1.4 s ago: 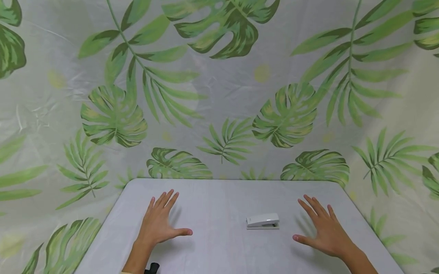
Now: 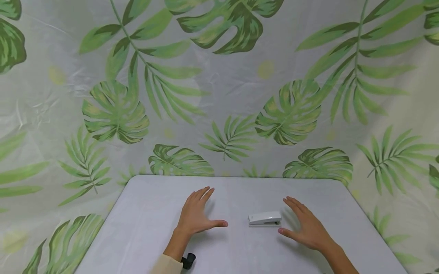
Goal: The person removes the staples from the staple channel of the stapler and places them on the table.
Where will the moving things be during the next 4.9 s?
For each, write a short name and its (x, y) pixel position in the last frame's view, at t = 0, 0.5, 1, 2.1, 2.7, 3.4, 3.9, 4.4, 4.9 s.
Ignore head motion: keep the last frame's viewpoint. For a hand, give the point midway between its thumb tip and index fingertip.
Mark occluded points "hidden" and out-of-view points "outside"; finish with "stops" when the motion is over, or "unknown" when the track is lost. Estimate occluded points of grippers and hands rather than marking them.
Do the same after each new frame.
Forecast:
white stapler: (265, 219) (265, 219) (265, 219) (272, 217) (271, 215) (262, 216) (256, 218) (252, 219) (251, 219)
left hand: (223, 203) (242, 206) (261, 210) (279, 216) (277, 213) (261, 206) (246, 208) (236, 212) (233, 215)
right hand: (283, 212) (279, 214) (277, 216) stops

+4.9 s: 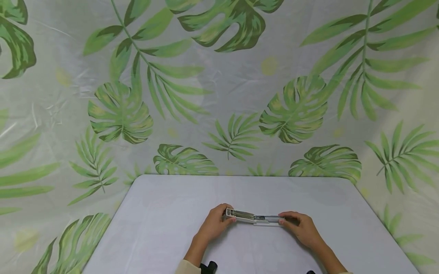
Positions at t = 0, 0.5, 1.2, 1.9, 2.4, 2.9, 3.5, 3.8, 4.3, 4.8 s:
white stapler: (256, 218) (256, 218) (260, 218) (264, 219) stops
left hand: (238, 214) (242, 207) (260, 210) (266, 217) (267, 219) (268, 218) (271, 216) stops

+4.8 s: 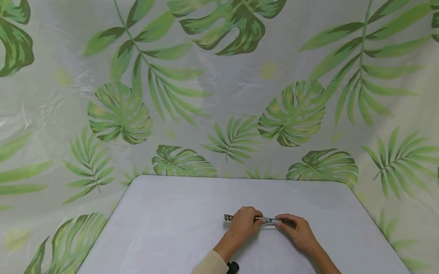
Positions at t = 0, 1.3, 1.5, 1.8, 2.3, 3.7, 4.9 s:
white stapler: (264, 223) (254, 222) stops
silver strip of staples: (265, 220) (245, 211) (241, 210) (235, 209) (221, 208) (210, 220) (208, 223)
left hand: (266, 217) (246, 210) (242, 209) (236, 209) (222, 207) (212, 219) (209, 222)

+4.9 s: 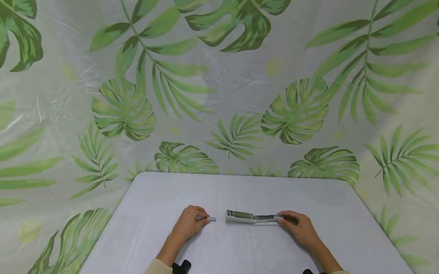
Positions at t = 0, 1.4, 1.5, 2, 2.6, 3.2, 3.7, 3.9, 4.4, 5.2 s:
white stapler: (255, 218) (255, 218) (255, 219) (255, 218) (256, 218) (259, 218) (267, 218) (270, 219) (240, 214) (240, 215)
left hand: (212, 218) (213, 217) (215, 214) (223, 205) (244, 202) (259, 205) (270, 208) (274, 213) (277, 217) (277, 218)

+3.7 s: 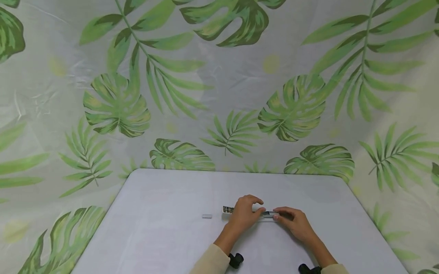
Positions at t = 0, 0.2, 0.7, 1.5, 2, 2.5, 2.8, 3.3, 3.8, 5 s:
white stapler: (263, 215) (266, 216) (236, 212) (236, 212) (236, 213) (236, 213) (236, 216) (236, 215) (236, 216) (263, 215)
left hand: (266, 205) (270, 210) (273, 214) (273, 215) (273, 213) (276, 211) (277, 211) (274, 214) (274, 212) (266, 206)

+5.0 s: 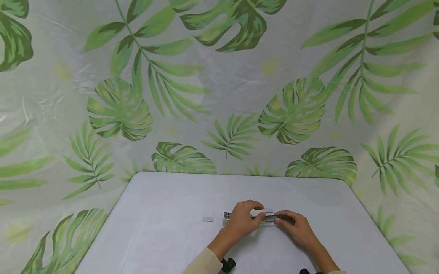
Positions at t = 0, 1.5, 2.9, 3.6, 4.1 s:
white stapler: (264, 218) (252, 220) stops
silver strip of staples: (268, 211) (214, 200) (195, 210) (196, 218) (195, 219)
left hand: (267, 209) (215, 199) (197, 210) (196, 217) (196, 217)

